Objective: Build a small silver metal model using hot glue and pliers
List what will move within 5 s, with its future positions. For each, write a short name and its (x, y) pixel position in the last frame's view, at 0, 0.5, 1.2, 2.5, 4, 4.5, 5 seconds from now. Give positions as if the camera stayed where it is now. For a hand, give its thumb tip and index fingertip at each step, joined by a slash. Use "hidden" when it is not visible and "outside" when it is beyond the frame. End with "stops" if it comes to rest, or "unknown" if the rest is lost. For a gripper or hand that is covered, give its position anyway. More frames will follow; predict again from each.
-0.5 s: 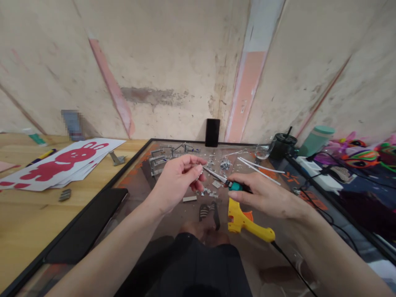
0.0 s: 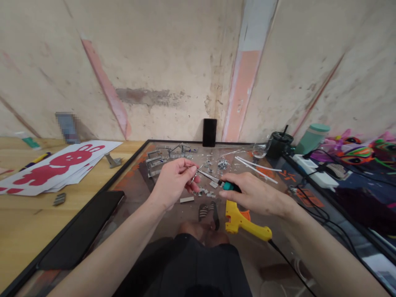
teal-handled needle-nose pliers: (227, 186) (227, 187) (227, 183) (227, 183) (224, 193) (228, 176) (251, 180)
small silver metal strip: (195, 174) (194, 174) (198, 167) (197, 167) (196, 165) (190, 160) (189, 157)
left hand: (197, 168)/(198, 168) (197, 166)/(195, 168) (200, 169)/(198, 172) (198, 168)/(196, 172) (197, 168)/(198, 171) (192, 165)/(192, 167) (189, 163)/(190, 166)
right hand: (221, 193)/(220, 188) (220, 194)/(220, 194) (221, 189)/(218, 181) (221, 189)/(220, 180) (215, 184)/(216, 193) (223, 181)/(226, 180) (247, 186)/(248, 182)

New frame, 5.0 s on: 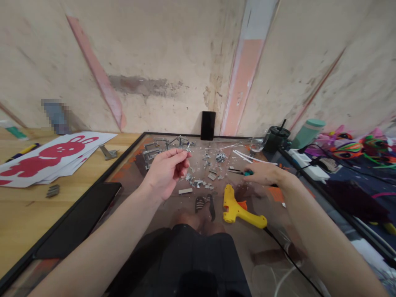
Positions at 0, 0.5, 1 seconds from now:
teal-handled needle-nose pliers: (247, 172) (241, 176) (244, 185)
small silver metal strip: (188, 148) (194, 152) (205, 161)
left hand: (188, 154)/(189, 157) (194, 159)/(197, 160) (205, 166)/(207, 169)
right hand: (244, 178)/(245, 175) (241, 180)/(240, 175) (231, 173)/(233, 172)

